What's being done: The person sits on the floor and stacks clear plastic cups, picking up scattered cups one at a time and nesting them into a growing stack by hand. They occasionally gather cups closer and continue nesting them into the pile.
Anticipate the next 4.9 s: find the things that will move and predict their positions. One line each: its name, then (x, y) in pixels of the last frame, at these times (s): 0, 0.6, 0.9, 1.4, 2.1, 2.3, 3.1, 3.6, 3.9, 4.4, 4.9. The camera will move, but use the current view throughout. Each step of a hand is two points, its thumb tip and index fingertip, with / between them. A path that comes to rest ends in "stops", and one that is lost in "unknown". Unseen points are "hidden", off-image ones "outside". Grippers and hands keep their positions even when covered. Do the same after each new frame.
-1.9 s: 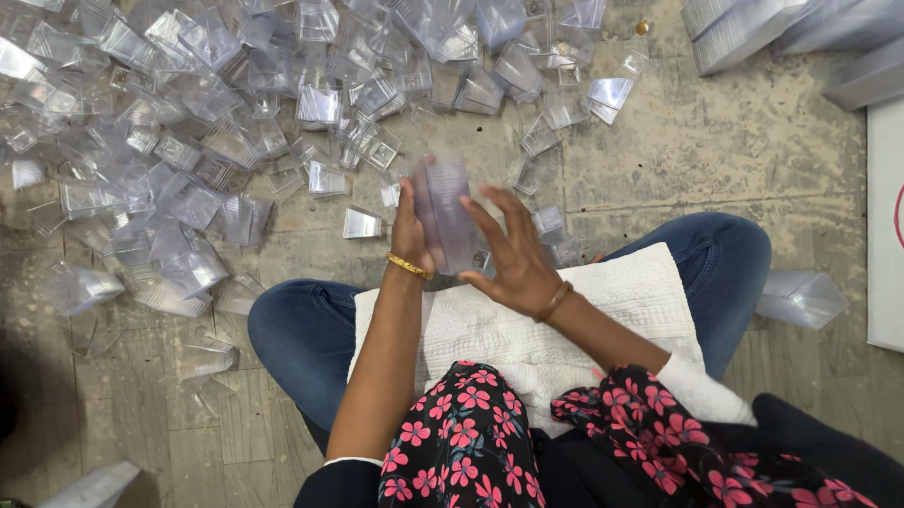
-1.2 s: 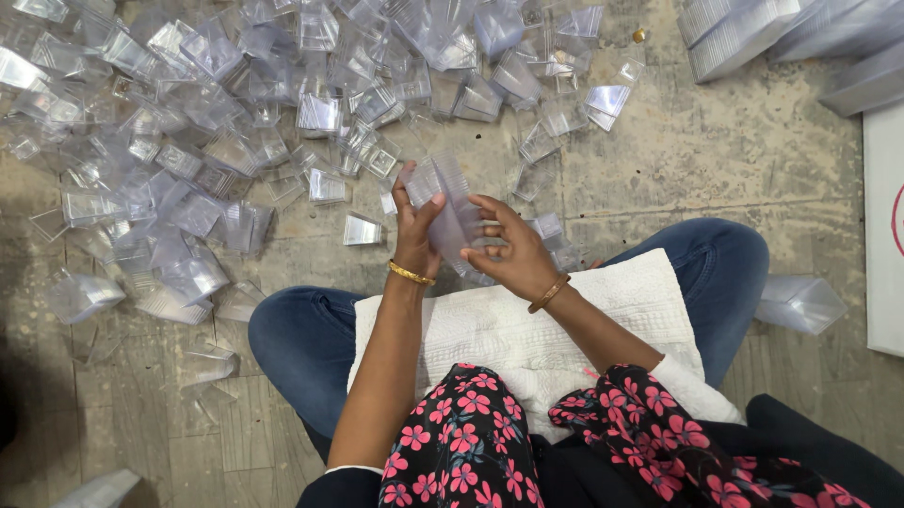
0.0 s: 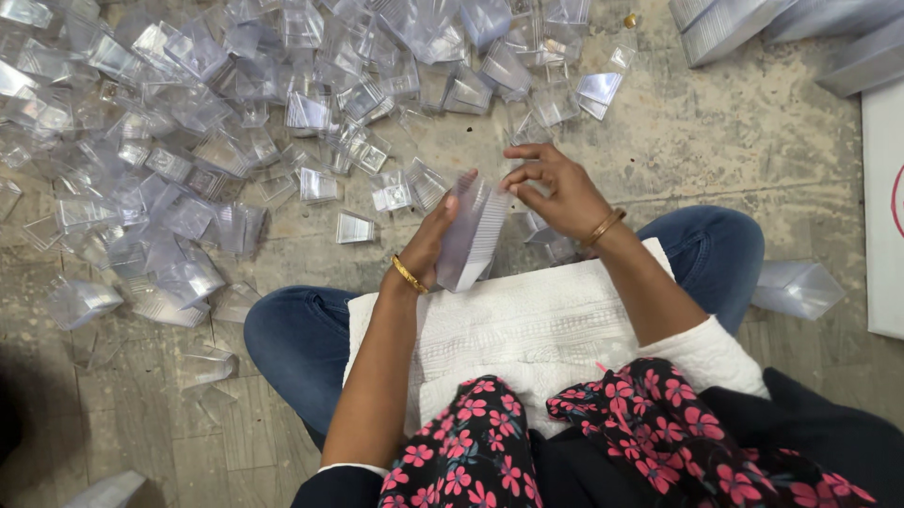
stack of clear plastic cups: (473, 236) (406, 206) (426, 211) (452, 230) (460, 230) (640, 120) hidden hidden hidden hidden hidden
clear plastic cup: (597, 93) (597, 93) (597, 93) (597, 93) (597, 93) (597, 93) (576, 101) (509, 93) stops
left hand: (455, 196)/(471, 176) (361, 184)/(383, 159) (378, 183)/(409, 158) (424, 186)/(454, 178) (417, 187)/(457, 174) (402, 187)/(425, 176) (399, 212)/(423, 205) (395, 196)/(412, 190) (407, 197)/(415, 192) (416, 188)/(439, 173) (435, 186)/(452, 178)
right hand: (511, 194)/(504, 186) (485, 266)/(493, 272) (527, 196)/(519, 197) (543, 121)/(536, 113) (480, 264)/(474, 204) (615, 139)/(667, 115) (562, 49)/(565, 45) (553, 130)/(557, 113) (504, 129)/(489, 120) (474, 169)/(467, 167) (471, 195)/(466, 188)

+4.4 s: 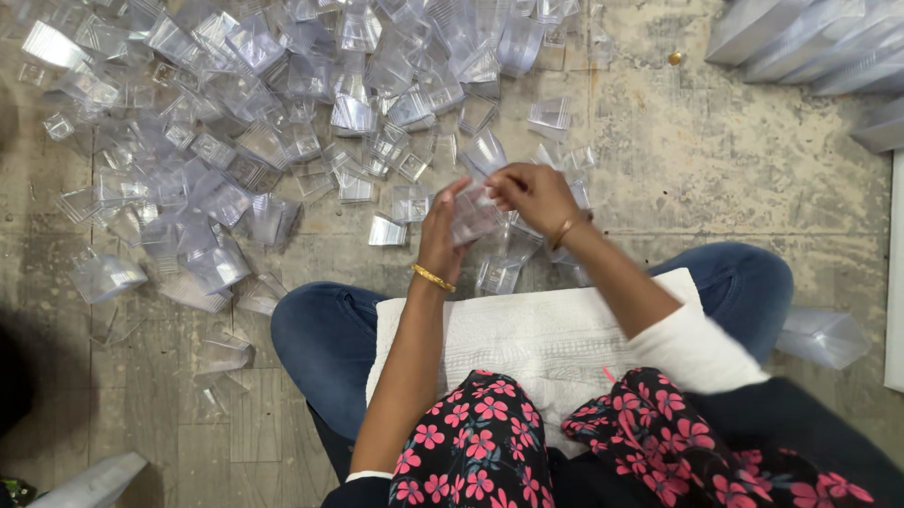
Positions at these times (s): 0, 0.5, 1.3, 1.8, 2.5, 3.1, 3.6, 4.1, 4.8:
stack of clear plastic cups: (475, 213) (474, 221) (457, 221) (455, 223) (481, 241) (447, 234) (479, 246) (465, 235) (473, 243)
clear plastic cup: (484, 152) (484, 152) (498, 182) (523, 175) (522, 199) hidden hidden hidden hidden
left hand: (443, 198)/(466, 185) (461, 198)/(478, 191) (438, 188)/(445, 191) (442, 191)/(452, 200) (485, 215)/(484, 193) (427, 199)/(443, 201) (476, 221)/(483, 193) (455, 209)/(459, 183) (460, 207)/(477, 195)
right hand: (500, 185)/(493, 182) (492, 209)/(488, 202) (521, 202)/(516, 187) (524, 200)/(525, 145) (531, 226)/(526, 170) (522, 180)/(513, 161) (514, 208)/(507, 207) (496, 223)/(489, 216) (528, 185)/(519, 183)

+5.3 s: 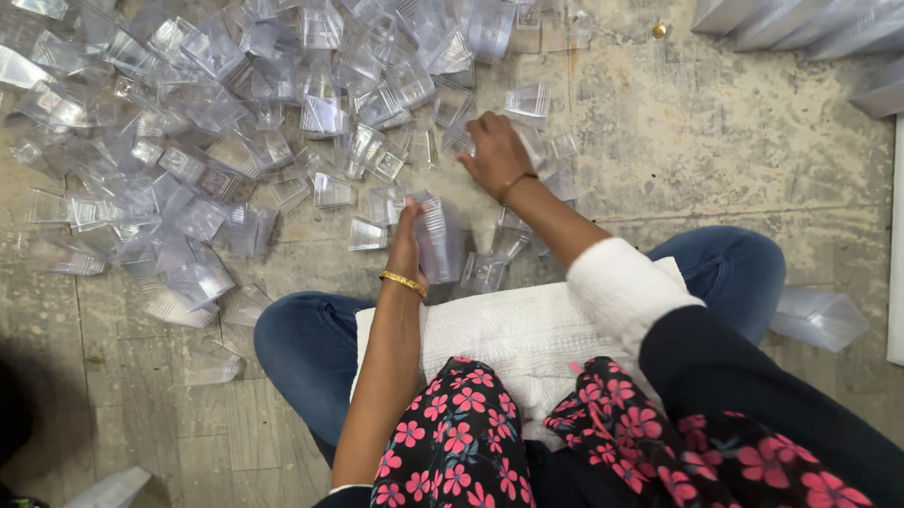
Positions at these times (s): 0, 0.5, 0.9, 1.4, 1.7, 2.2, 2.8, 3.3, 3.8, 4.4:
stack of clear plastic cups: (439, 240) (466, 247) (457, 243) (467, 247) (459, 241) (447, 228) (473, 237) (469, 238) (457, 221) (442, 213)
left hand: (409, 202)/(428, 207) (452, 204)/(468, 195) (438, 193)/(459, 191) (450, 195)/(469, 176) (441, 189)/(466, 188) (414, 182)/(439, 177) (463, 201)/(472, 176) (444, 193)/(470, 186) (426, 186)/(447, 156) (404, 184)/(403, 160)
right hand: (467, 150)/(472, 131) (497, 195)/(497, 193) (523, 218)/(518, 212) (531, 191)/(517, 189) (564, 173)/(568, 161) (537, 207)/(533, 202) (505, 185)/(493, 171) (537, 166)/(527, 157) (476, 274)/(467, 241) (470, 277)/(479, 231)

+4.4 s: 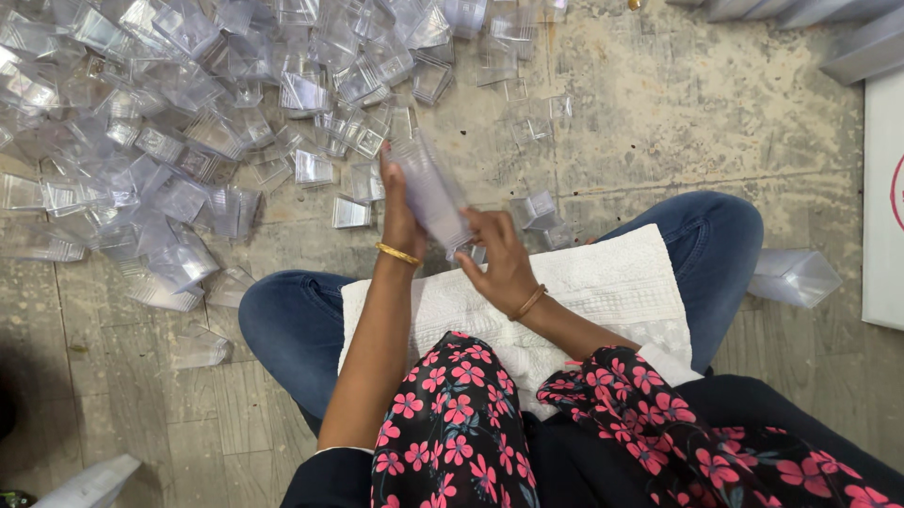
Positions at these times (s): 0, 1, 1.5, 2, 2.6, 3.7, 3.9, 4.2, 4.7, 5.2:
stack of clear plastic cups: (428, 195) (426, 195) (425, 173) (435, 180) (400, 166) (406, 186) (398, 185) (432, 196) (459, 214) (456, 204)
left hand: (389, 167)/(388, 144) (389, 167)/(395, 147) (434, 184)/(386, 133) (446, 199)/(397, 132) (408, 183)/(359, 135) (362, 157)/(400, 135) (351, 167)/(359, 138) (389, 163)/(413, 138) (436, 172)/(452, 150) (430, 170)/(438, 144)
right hand: (458, 257)/(465, 211) (452, 254)/(473, 197) (466, 240)/(484, 193) (485, 196)/(463, 199) (508, 213)/(493, 212) (494, 229)/(499, 200) (481, 261)/(486, 232) (551, 139)/(538, 125) (496, 161)/(482, 153) (460, 241)/(487, 145)

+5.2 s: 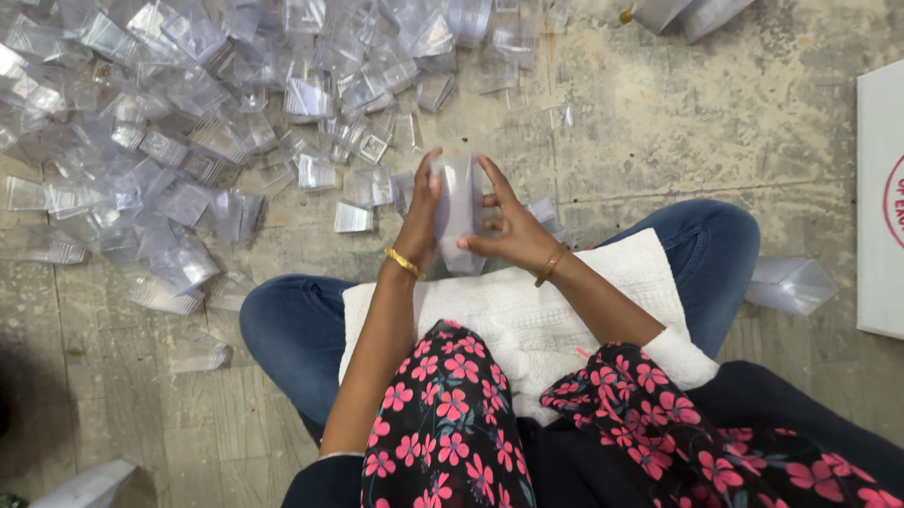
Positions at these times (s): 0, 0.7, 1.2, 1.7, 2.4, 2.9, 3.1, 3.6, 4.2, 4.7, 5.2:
stack of clear plastic cups: (459, 209) (740, 5) outside outside hidden hidden hidden hidden hidden hidden hidden
stack of clear plastic cups: hidden hidden hidden hidden hidden hidden hidden (415, 199) (466, 199) (472, 211) (478, 213)
short bluish stack of cups: (469, 18) (469, 18) (469, 18) (469, 18) (469, 18) (469, 18) (469, 18) (494, 110) (504, 127) stops
left hand: (431, 177)/(439, 151) (404, 212)/(407, 196) (410, 145)/(407, 131) (414, 66)/(395, 65) (390, 171)/(383, 154) (412, 263)/(393, 266) (406, 230)/(381, 236) (405, 176)/(399, 165) (472, 209)/(469, 179) (489, 235)/(484, 185) (493, 242)/(490, 187)
right hand: (460, 247)/(487, 152) (669, 78)/(646, 41) outside (483, 35)/(474, 18) (549, 173)/(544, 160) (516, 216)/(515, 208) (506, 195)/(509, 188) (462, 169)/(449, 120) (500, 225)/(496, 171) (501, 236)/(494, 191) (504, 240)/(502, 190)

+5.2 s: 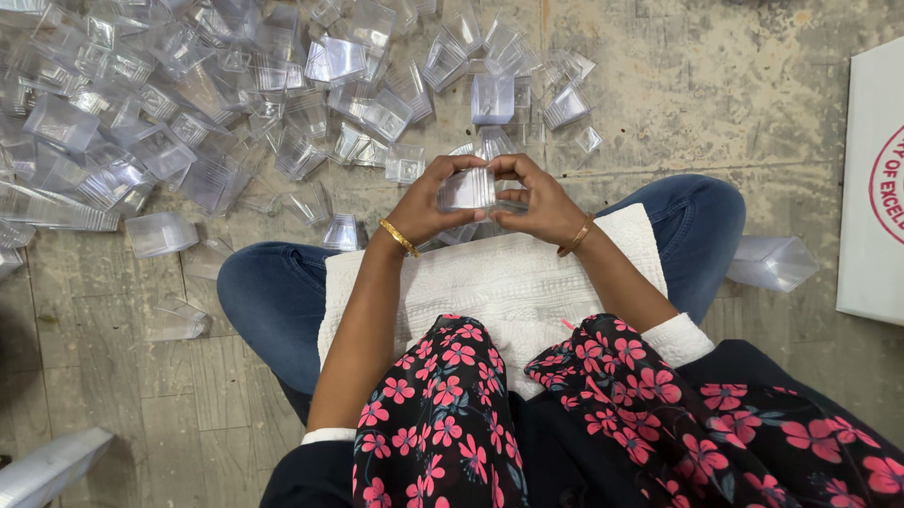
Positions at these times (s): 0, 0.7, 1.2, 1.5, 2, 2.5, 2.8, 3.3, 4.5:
stack of clear plastic cups: (468, 189) (417, 155) (439, 186) (434, 172) (335, 159) (417, 161) (425, 163) (472, 177) (420, 180)
clear plastic cup: hidden hidden hidden (468, 162) (468, 162) (478, 149) (482, 140) (498, 177) hidden
left hand: (481, 219)/(480, 163) (447, 167)/(413, 128) (436, 162)/(436, 141) (411, 149)/(432, 136) (296, 154)/(303, 142) (400, 133)/(392, 132) (440, 163)/(421, 134) (460, 180)/(446, 164) (411, 152)/(431, 153)
right hand: (493, 218)/(492, 167) (522, 211)/(532, 160) (504, 199)/(509, 142) (471, 196)/(473, 139) (415, 207)/(405, 192) (491, 180)/(492, 128) (480, 169)/(491, 121) (528, 128)/(501, 134) (542, 155)/(560, 107)

